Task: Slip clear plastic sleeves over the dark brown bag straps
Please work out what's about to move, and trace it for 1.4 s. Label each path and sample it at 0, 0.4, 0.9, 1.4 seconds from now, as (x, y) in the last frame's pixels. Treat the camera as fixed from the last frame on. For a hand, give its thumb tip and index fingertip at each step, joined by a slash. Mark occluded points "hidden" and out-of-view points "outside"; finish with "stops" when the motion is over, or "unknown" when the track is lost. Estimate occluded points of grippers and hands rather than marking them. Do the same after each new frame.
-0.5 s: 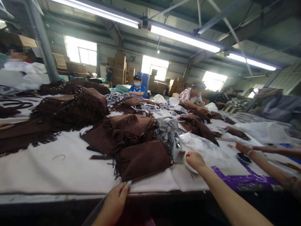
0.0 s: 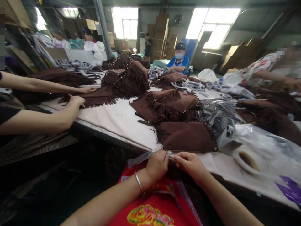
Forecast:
right hand: (175, 157)/(177, 166) (168, 153)/(173, 159) (168, 156)/(171, 161) (169, 157)/(169, 160)

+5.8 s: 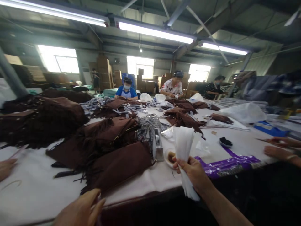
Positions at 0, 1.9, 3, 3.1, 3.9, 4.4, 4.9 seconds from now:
dark brown fringed bag: (120, 167) (120, 167) (120, 167) (120, 167) (120, 167) (112, 172) (106, 160)
bundle of clear plastic sleeves: (185, 160) (90, 221) (121, 182) (123, 183) (139, 182) (149, 180) (140, 151)
left hand: (104, 198)/(103, 195) (101, 170)/(104, 178) (116, 156)/(120, 157) (118, 156)/(122, 157) (79, 206)/(81, 209) (70, 205)/(73, 208) (142, 138)/(143, 142)
right hand: (177, 159)/(175, 159) (97, 221)/outside (174, 140)/(172, 141) (161, 148)/(161, 150) unknown

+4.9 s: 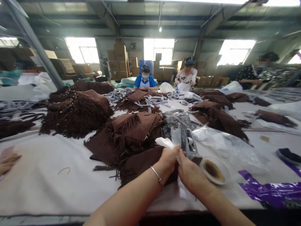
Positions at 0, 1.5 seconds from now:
bundle of clear plastic sleeves: (178, 160) (196, 148)
left hand: (180, 144)/(180, 148) (178, 125)/(177, 130)
right hand: (179, 163)/(175, 152) (189, 139)/(191, 142)

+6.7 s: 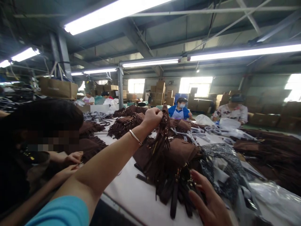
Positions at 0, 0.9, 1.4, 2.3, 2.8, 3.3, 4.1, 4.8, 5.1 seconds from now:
dark brown fringed bag: (160, 144) (178, 163) (176, 158) (171, 156) (174, 157) (178, 157) stops
clear plastic sleeve: hidden hidden hidden hidden hidden hidden hidden (225, 164) (217, 185)
left hand: (162, 113)/(162, 116) (179, 207)/(180, 215) (177, 187)/(177, 199) (172, 186)/(173, 194) (173, 187)/(174, 194) (175, 189)/(175, 194) (173, 187)/(175, 193) (174, 187)/(174, 193) (179, 191)/(177, 196)
right hand: (190, 192)/(191, 173) (190, 221)/outside (186, 216)/outside (222, 167)/(224, 171) (234, 166)/(236, 171) unknown

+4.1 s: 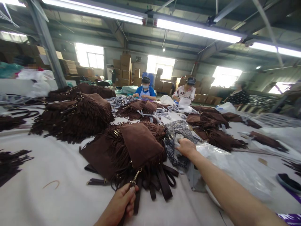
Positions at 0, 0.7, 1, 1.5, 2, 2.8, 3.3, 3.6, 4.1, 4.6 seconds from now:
dark brown fringed bag: (140, 148) (140, 147) (140, 149) (137, 155) (138, 155) (139, 158) (136, 163) (138, 160) (139, 155) (140, 154)
clear plastic sleeve: hidden (184, 142) (179, 171) outside outside outside outside outside outside outside
left hand: (135, 187)/(138, 191) (135, 188)/(137, 191) (141, 194)/(139, 196) (134, 197)/(142, 196) (151, 216)/(147, 206) outside (149, 221)/(148, 215) (149, 225)/(149, 223) (138, 181)/(143, 195) (143, 173)/(143, 176)
right hand: (176, 146)/(179, 145) (188, 141)/(187, 141) (185, 178)/(179, 172) (153, 202)/(158, 213) (151, 203)/(155, 212) (156, 214)/(161, 221) outside outside outside (149, 223)/outside

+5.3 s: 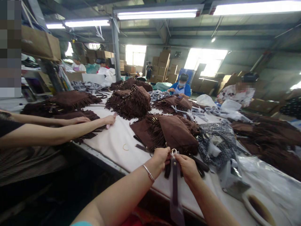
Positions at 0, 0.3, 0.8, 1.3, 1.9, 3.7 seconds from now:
clear plastic sleeve: (176, 187) (177, 189) (175, 187) (175, 188) (166, 185) (162, 181)
right hand: (174, 154)/(173, 156) (174, 156)/(173, 158) (174, 151)/(173, 154) (171, 151)/(173, 154) (174, 151)/(174, 156) (172, 164)/(170, 165)

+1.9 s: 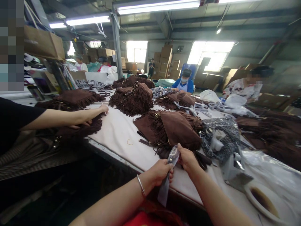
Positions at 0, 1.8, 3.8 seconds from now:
right hand: (177, 145)/(176, 150) (174, 157)/(172, 158) unknown

